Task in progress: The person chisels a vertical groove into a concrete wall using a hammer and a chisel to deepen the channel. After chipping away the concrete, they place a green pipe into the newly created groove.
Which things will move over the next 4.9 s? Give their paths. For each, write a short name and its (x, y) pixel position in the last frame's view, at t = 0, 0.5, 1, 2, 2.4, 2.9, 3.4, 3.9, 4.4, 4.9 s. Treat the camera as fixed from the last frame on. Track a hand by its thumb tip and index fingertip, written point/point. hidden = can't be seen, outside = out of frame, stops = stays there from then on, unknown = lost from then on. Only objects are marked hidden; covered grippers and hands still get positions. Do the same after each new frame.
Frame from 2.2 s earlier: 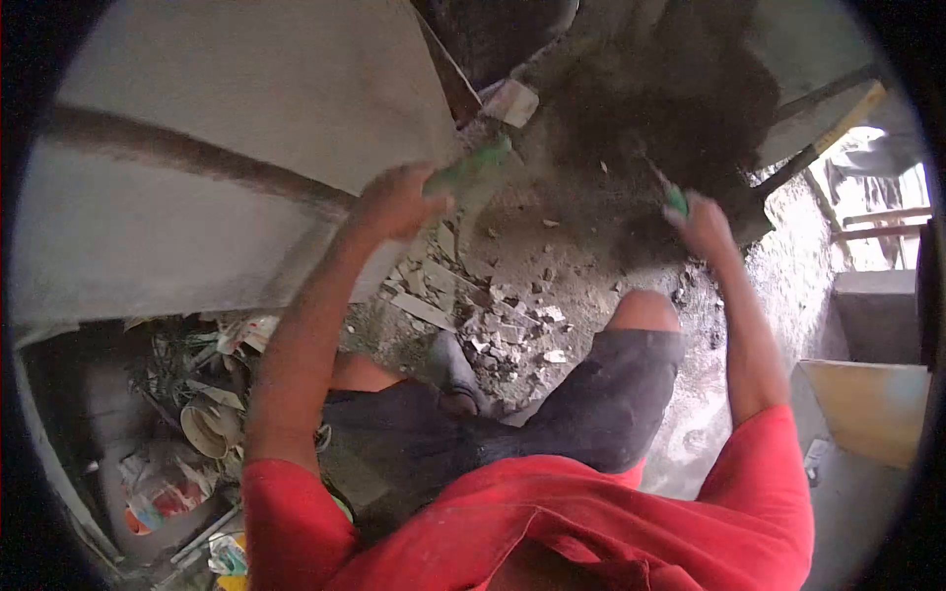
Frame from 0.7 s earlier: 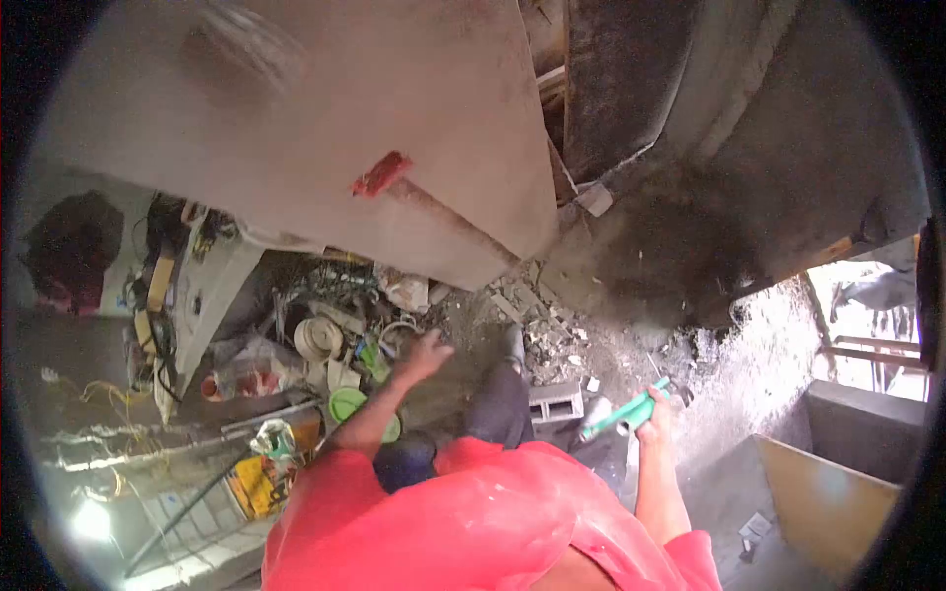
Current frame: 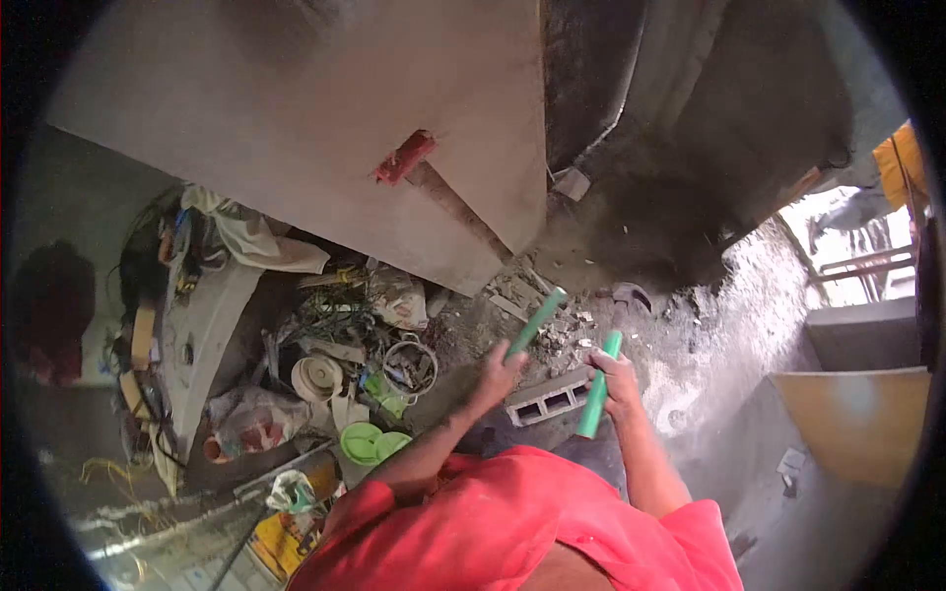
claw hammer with green handle: (610, 352) (593, 400) (595, 373) (548, 274) (565, 270) (505, 268) (484, 256) (490, 265) (483, 264) (579, 337)
green pipe chisel with nail tip: (517, 344) (397, 250) (377, 188) (395, 173) (398, 177) (393, 175) (403, 171) (406, 171) (405, 176) (383, 278)
left hand: (523, 352)/(512, 348) (399, 263)/(387, 239) (373, 201)/(358, 190) (389, 174)/(391, 158) (399, 188)/(395, 163) (391, 191)/(399, 163) (408, 182)/(407, 156) (414, 181)/(413, 156) (403, 181)/(404, 160) (388, 285)/(383, 264)
right hand: (595, 346)/(595, 348) (577, 399)/(582, 403) (571, 380)/(581, 361) (508, 265)/(506, 259) (530, 259)/(515, 255) (494, 250)/(491, 261) (487, 247)/(493, 252) (504, 249)/(494, 254) (482, 252)/(482, 262) (574, 325)/(561, 342)

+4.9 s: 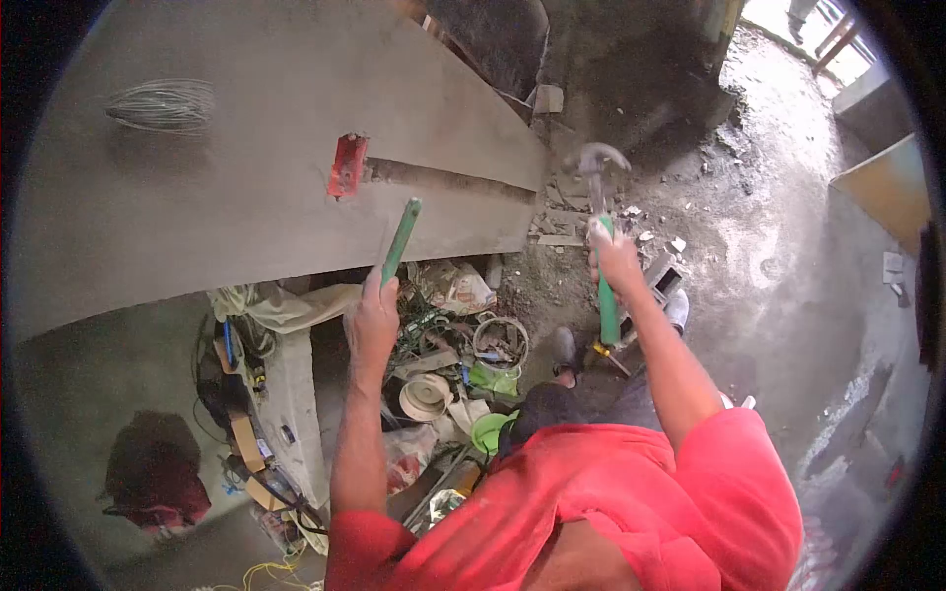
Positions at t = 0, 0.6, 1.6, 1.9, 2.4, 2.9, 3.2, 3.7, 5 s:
claw hammer with green handle: (605, 228) (586, 228) (469, 191) (550, 182) (574, 226) (455, 216) (562, 166) (489, 189) (598, 262)
green pipe chisel with nail tip: (387, 275) (364, 235) (377, 234) (389, 254) (336, 170) (345, 160) (342, 159) (343, 157) (318, 201)
left hand: (394, 278)/(382, 263) (371, 237)/(359, 233) (385, 226)/(374, 225) (392, 256)/(381, 245) (340, 175)/(330, 165) (349, 159)/(343, 153) (349, 159)/(341, 151) (349, 158)/(343, 149) (327, 211)/(312, 205)
right hand: (592, 218)/(593, 242) (573, 221)/(575, 244) (447, 199)/(464, 194) (510, 192)/(518, 192) (562, 225)/(566, 237) (451, 201)/(454, 218) (535, 154)/(514, 173) (467, 189)/(469, 199) (589, 256)/(588, 279)

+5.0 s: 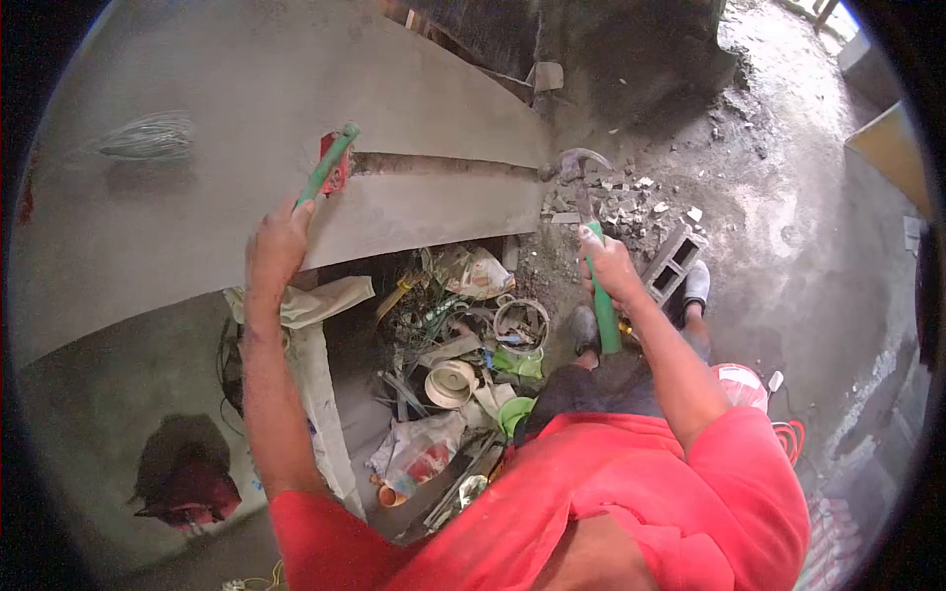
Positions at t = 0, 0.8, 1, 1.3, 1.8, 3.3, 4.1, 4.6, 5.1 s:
claw hammer with green handle: (593, 233) (512, 229) (449, 211) (450, 216) (504, 209) (449, 210) (515, 174) (507, 165) (533, 163)
green pipe chisel with nail tip: (305, 199) (343, 234) (347, 234) (363, 241) (331, 242) (374, 223) (360, 220) stops
left hand: (313, 208)/(301, 204) (352, 236)/(333, 221) (354, 230)/(337, 218) (370, 245)/(354, 233) (340, 239)/(342, 240) (382, 226)/(363, 207) (370, 217)/(353, 194) (377, 207)/(377, 201) (370, 212)/(357, 203)
right hand: (582, 228)/(584, 252) (478, 237)/(492, 226) (439, 223)/(454, 211) (433, 229)/(445, 213) (486, 213)/(504, 216) (448, 199)/(450, 218) (483, 176)/(482, 187) (476, 166)/(479, 169) (512, 162)/(515, 176)

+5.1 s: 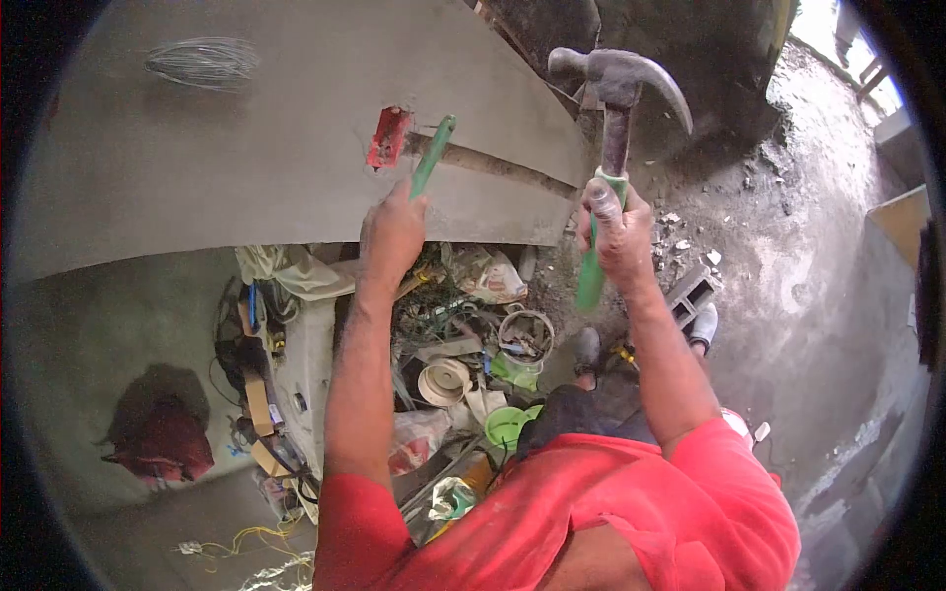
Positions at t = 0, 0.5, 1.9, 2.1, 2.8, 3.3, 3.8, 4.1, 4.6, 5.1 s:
claw hammer with green handle: (609, 183) (514, 185) (537, 160) (622, 130) (539, 174) (622, 178) (600, 158) (563, 179) (525, 177) (562, 163)
green pipe chisel with nail tip: (412, 197) (406, 195) (431, 179) (435, 179) (444, 186) (433, 188) (430, 199) (429, 198) (431, 199) (435, 187)
left hand: (423, 195)/(410, 183) (419, 196)/(403, 178) (444, 178)/(428, 174) (446, 173)/(432, 171) (457, 170)/(443, 172) (449, 186)/(433, 181) (441, 191)/(430, 188) (441, 188)/(428, 185) (441, 188)/(433, 189) (448, 178)/(438, 180)
right hand: (593, 178)/(585, 191) (498, 187)/(509, 199) (518, 155)/(522, 174) (575, 126)/(563, 141) (519, 172)/(531, 194) (603, 171)/(601, 190) (576, 153)/(577, 174) (535, 174)/(545, 193) (509, 179)/(520, 186) (532, 157)/(539, 174)

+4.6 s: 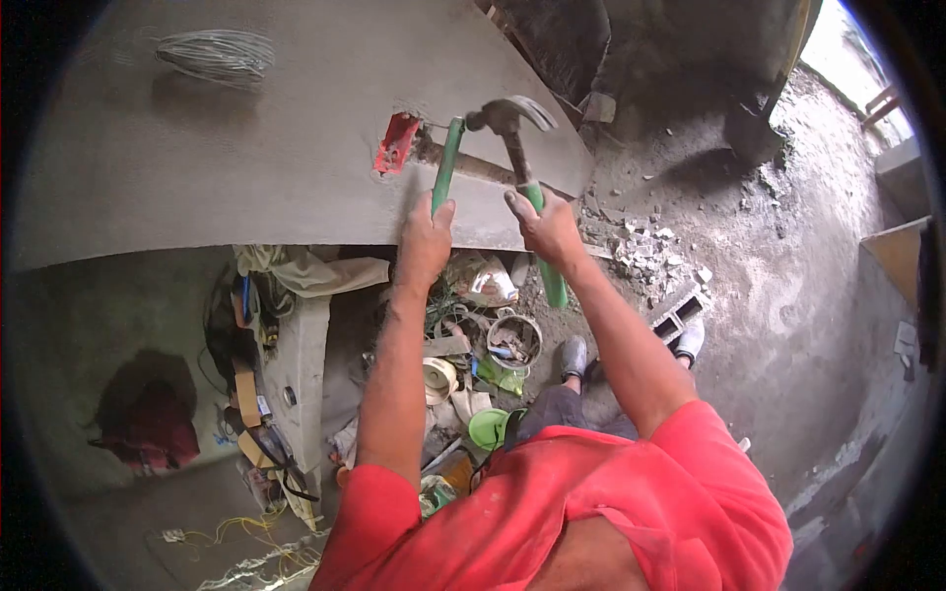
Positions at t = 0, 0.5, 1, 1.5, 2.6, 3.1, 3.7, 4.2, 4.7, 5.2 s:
claw hammer with green handle: (529, 194) (569, 186) (513, 196) (547, 206) (544, 180) (559, 172) (600, 204) (524, 194) (537, 184) (545, 195)
green pipe chisel with nail tip: (436, 208) (441, 198) (449, 210) (439, 204) (441, 193) (495, 274) (439, 205) (439, 196) (443, 194) (438, 210)
left hand: (447, 198)/(438, 199) (455, 191)/(444, 190) (460, 198)/(450, 198) (454, 197)/(443, 196) (454, 189)/(439, 194) (495, 258)/(502, 265) (452, 197)/(445, 204) (450, 187)/(440, 197) (454, 191)/(444, 199) (450, 203)/(437, 207)
right hand: (514, 196)/(523, 202) (541, 180)/(545, 195) (495, 202)/(507, 200) (521, 200)/(532, 211) (513, 174)/(520, 191) (538, 170)/(544, 191) (583, 195)/(582, 219) (510, 190)/(521, 198) (517, 192)/(529, 205) (519, 195)/(532, 200)

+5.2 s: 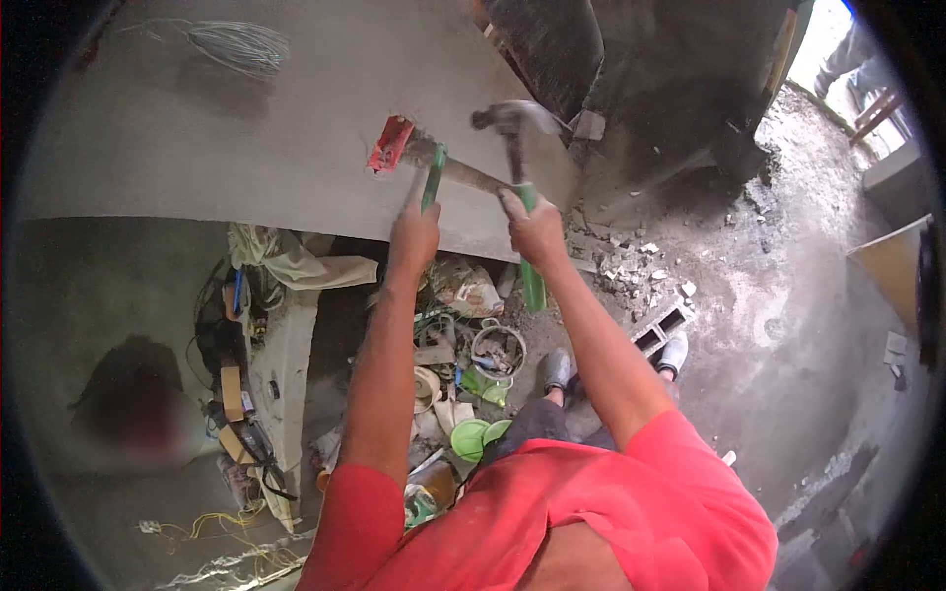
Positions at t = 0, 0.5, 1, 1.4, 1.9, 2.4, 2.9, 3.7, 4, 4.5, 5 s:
claw hammer with green handle: (525, 195) (573, 186) (507, 169) (506, 165) (512, 165) (511, 182) (651, 361) (682, 457) (695, 435) (677, 401) (651, 303)
green pipe chisel with nail tip: (426, 207) (417, 204) (421, 191) (420, 188) (425, 183) (433, 203) (490, 353) (555, 335) (506, 341) (453, 284) (418, 211)
left hand: (437, 200)/(425, 205) (425, 193)/(418, 200) (429, 177)/(432, 193) (429, 177)/(429, 193) (435, 169)/(433, 185) (449, 213)/(442, 215) (504, 357)/(494, 353) (570, 339)/(558, 337) (518, 347)/(510, 343) (465, 279)/(455, 278) (427, 206)/(419, 207)
right hand: (501, 193)/(513, 200) (549, 180)/(553, 200) (487, 170)/(498, 183) (491, 160)/(503, 169) (493, 163)/(510, 171) (494, 182)/(512, 200) (650, 371)/(653, 374) (681, 465)/(679, 466) (690, 448)/(687, 447) (668, 404)/(669, 409) (645, 305)/(650, 316)

